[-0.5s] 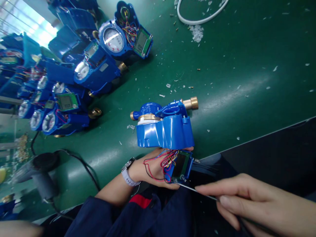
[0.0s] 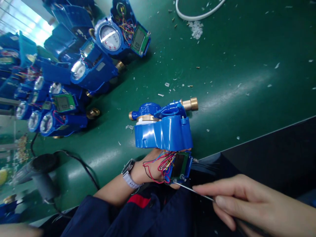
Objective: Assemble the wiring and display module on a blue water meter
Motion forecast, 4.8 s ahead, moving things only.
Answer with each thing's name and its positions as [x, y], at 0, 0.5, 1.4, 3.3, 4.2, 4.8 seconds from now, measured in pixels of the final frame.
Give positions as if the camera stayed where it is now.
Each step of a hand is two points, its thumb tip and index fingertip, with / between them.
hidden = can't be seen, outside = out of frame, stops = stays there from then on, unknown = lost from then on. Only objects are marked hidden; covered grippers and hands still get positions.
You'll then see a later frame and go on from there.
left hand: [184, 186]/[191, 156] [184, 182]/[187, 159] [183, 189]/[186, 159] [188, 182]/[192, 144] [188, 186]/[196, 147] [191, 180]/[192, 145]
right hand: [212, 199]/[195, 191] [212, 200]/[192, 187] [223, 204]/[184, 184] [203, 189]/[193, 188] [238, 203]/[210, 186] [227, 204]/[203, 179]

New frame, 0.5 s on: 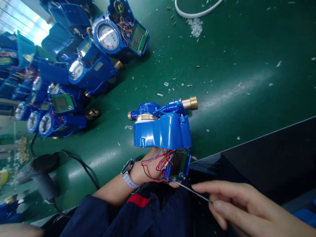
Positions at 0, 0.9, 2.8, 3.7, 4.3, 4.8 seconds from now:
left hand: [184, 183]/[187, 159] [182, 190]/[185, 160] [187, 183]/[191, 144] [188, 187]/[195, 148] [191, 181]/[191, 146] [190, 184]/[190, 147]
right hand: [212, 201]/[191, 187] [223, 205]/[183, 184] [203, 190]/[192, 189] [237, 204]/[210, 186] [227, 204]/[203, 180] [215, 197]/[186, 176]

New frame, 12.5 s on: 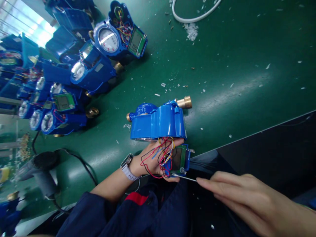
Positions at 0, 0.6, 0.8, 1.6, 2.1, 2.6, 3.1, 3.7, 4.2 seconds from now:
left hand: [176, 182]/[183, 140] [180, 180]/[184, 139] [182, 179]/[186, 139] [186, 180]/[187, 142] [185, 178]/[187, 142] [186, 179]/[185, 142] [184, 172]/[185, 141] [190, 180]/[183, 143] [191, 182]/[183, 143]
right hand: [224, 192]/[196, 182] [222, 192]/[196, 182] [214, 189]/[194, 179] [220, 190]/[196, 179] [216, 193]/[194, 181] [217, 197]/[198, 176] [202, 181]/[175, 166] [194, 184]/[179, 166] [192, 183]/[178, 164]

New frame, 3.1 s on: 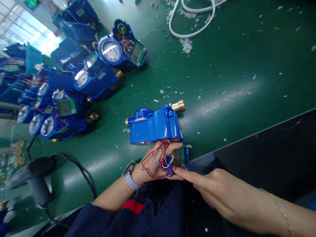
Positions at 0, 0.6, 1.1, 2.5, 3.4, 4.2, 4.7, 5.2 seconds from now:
left hand: [182, 175]/[182, 145] [188, 183]/[180, 146] [189, 185]/[181, 146] [188, 181]/[176, 143] [185, 180]/[177, 135] [178, 178]/[178, 138] [180, 183]/[177, 141] [177, 173]/[175, 138]
right hand: [199, 184]/[173, 169] [192, 186]/[177, 170] [190, 185]/[176, 168] [187, 184]/[175, 163] [196, 181]/[174, 167] [193, 182]/[171, 161] [192, 186]/[171, 168] [186, 182]/[170, 164]

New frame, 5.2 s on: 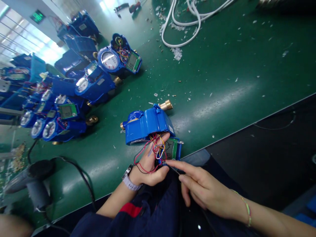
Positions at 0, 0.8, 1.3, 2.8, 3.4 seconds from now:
left hand: [169, 168]/[167, 136] [168, 167]/[167, 140] [170, 172]/[168, 139] [178, 175]/[171, 139] [181, 170]/[172, 138]
right hand: [178, 176]/[165, 162] [192, 170]/[177, 172] [184, 174]/[171, 171] [194, 179]/[169, 167] [195, 172]/[183, 174]

